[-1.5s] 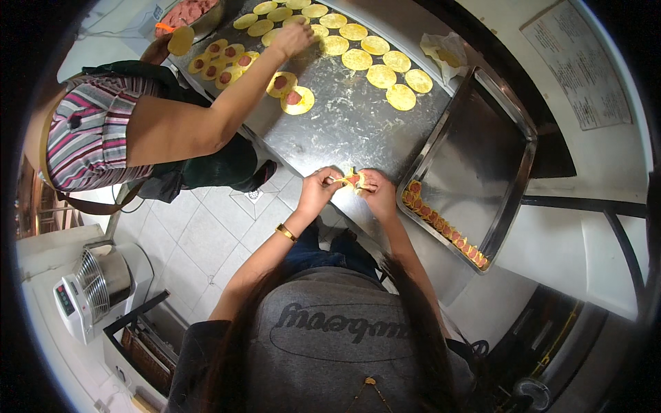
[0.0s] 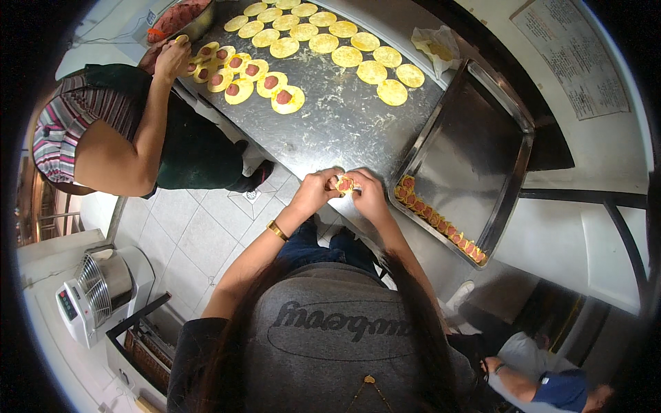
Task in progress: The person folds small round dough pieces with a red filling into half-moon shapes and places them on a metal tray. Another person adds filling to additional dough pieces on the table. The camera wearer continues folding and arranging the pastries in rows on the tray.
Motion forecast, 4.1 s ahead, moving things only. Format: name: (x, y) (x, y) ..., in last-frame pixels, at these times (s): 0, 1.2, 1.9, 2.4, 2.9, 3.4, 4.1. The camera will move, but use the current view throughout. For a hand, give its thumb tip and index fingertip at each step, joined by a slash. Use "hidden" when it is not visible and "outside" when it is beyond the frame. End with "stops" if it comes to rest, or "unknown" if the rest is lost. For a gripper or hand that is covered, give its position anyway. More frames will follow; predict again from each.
yellow dough round with red filling: (344, 185) (352, 181) (348, 176) (415, 170) stops
yellow dough round with red filling: (287, 99) (287, 99) (287, 99) (287, 99) (287, 99) (289, 100) (327, 151)
left hand: (341, 193)/(342, 174) (349, 186)/(345, 175) (340, 184)/(336, 171) (334, 183)/(332, 173) (329, 180)/(327, 171) (277, 109)/(268, 110) (317, 160)/(313, 156)
right hand: (354, 187)/(348, 175) (358, 183)/(355, 169) (359, 177)/(353, 168) (418, 176)/(413, 162) (416, 177)/(408, 163) (434, 193)/(433, 171) (341, 159)/(339, 154)

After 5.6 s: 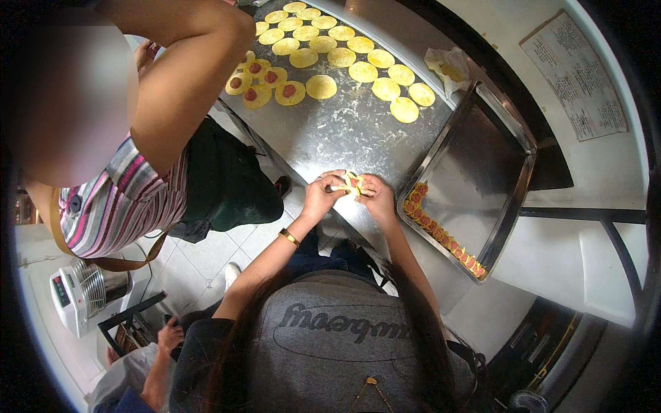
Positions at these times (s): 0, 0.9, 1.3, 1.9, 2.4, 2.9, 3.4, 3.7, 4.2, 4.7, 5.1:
yellow dough round with red filling: (353, 184) (358, 193) (355, 194) (357, 191) (359, 189) (352, 190) (435, 179) (426, 180) stops
left hand: (345, 189)/(342, 184) (356, 202)/(346, 190) (353, 201)/(348, 187) (355, 200)/(348, 189) (357, 194)/(355, 183) (350, 196)/(350, 183) (351, 197)/(352, 185) (349, 203)/(351, 191) (342, 209)/(347, 197) (342, 196)/(346, 185) (300, 125)/(301, 120)
right hand: (355, 192)/(357, 180) (364, 191)/(360, 185) (362, 194)/(357, 185) (366, 195)/(360, 183) (365, 196)/(362, 182) (360, 197)/(358, 182) (434, 185)/(435, 171) (428, 184)/(424, 172) (425, 185)/(423, 172) (424, 186)/(421, 170) (442, 192)/(448, 174)

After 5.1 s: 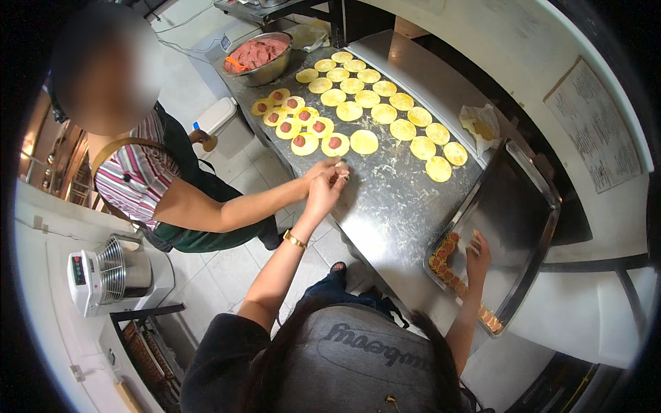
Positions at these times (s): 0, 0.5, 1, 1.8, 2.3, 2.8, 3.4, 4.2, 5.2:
yellow dough round with red filling: (335, 145) (335, 145) (342, 166) (354, 202) (381, 236) (386, 237) (388, 240) (388, 249) (391, 245)
left hand: (342, 177)/(344, 173) (358, 172)/(354, 171) (367, 133)/(361, 131) (342, 202)/(347, 195) (367, 238)/(373, 226) (376, 239)/(376, 234) (375, 240)/(375, 234) (388, 252)/(387, 239) (387, 249)/(386, 239)
right hand: (468, 250)/(474, 232) (470, 274)/(473, 261) (451, 280)/(446, 264) (445, 248)/(450, 229) (391, 237)/(391, 229) (390, 240)/(395, 227) (388, 247)/(392, 231) (393, 249)/(392, 240) (395, 248)/(393, 235)

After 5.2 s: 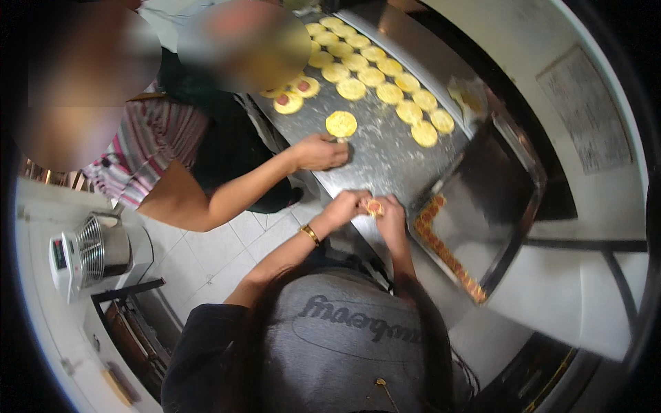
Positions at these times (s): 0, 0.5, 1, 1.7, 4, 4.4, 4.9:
yellow dough round with red filling: (374, 206) (374, 204) (371, 209) (454, 197) (442, 195) stops
yellow dough round with red filling: (287, 102) (287, 102) (287, 102) (288, 104) (369, 209) (371, 201) (374, 198)
left hand: (369, 211)/(368, 201) (367, 208)/(367, 196) (341, 190)/(340, 184) (279, 115)/(273, 117) (351, 197)/(363, 196) (352, 194)/(358, 191) (363, 200)/(364, 194)
right hand: (377, 211)/(375, 197) (378, 208)/(377, 193) (376, 210)/(370, 197) (454, 200)/(456, 189) (407, 210)/(411, 196) (379, 208)/(380, 201) (375, 206)/(380, 196)

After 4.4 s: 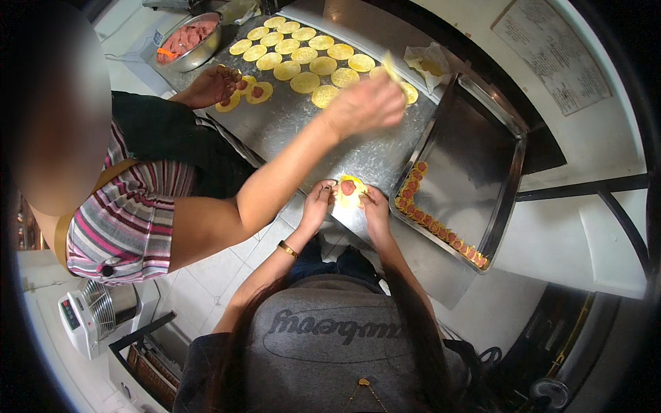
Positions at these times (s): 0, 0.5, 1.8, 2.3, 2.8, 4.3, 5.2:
left hand: (328, 187)/(334, 182) (341, 190)/(341, 184) (350, 209)/(347, 195) (352, 204)/(345, 192) (350, 201)/(345, 192) (346, 206)/(342, 192) (342, 201)/(342, 189)

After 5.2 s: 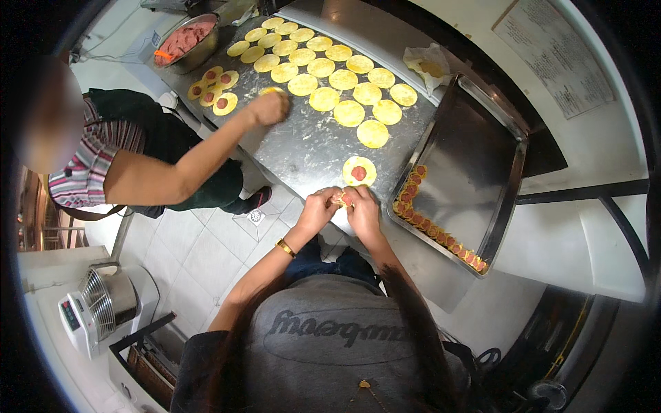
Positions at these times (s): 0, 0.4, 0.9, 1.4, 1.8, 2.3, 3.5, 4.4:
yellow dough round with red filling: (341, 199) (410, 172) (424, 161) stops
yellow dough round with red filling: (224, 103) (224, 103) (224, 103) (224, 103) (224, 103) (331, 182) (340, 191) (345, 206)
left hand: (340, 204)/(341, 191) (332, 206)/(337, 195) (327, 210)/(329, 200) (326, 209)/(329, 201) (309, 192)/(303, 181) (317, 186)/(315, 181) (334, 202)/(330, 194) (343, 213)/(339, 201)
right hand: (351, 204)/(346, 190) (410, 175)/(410, 164) (423, 160)/(421, 155) (421, 157)/(422, 146) (372, 195)/(369, 183) (346, 193)/(349, 184) (346, 201)/(347, 189) (355, 207)/(352, 197)

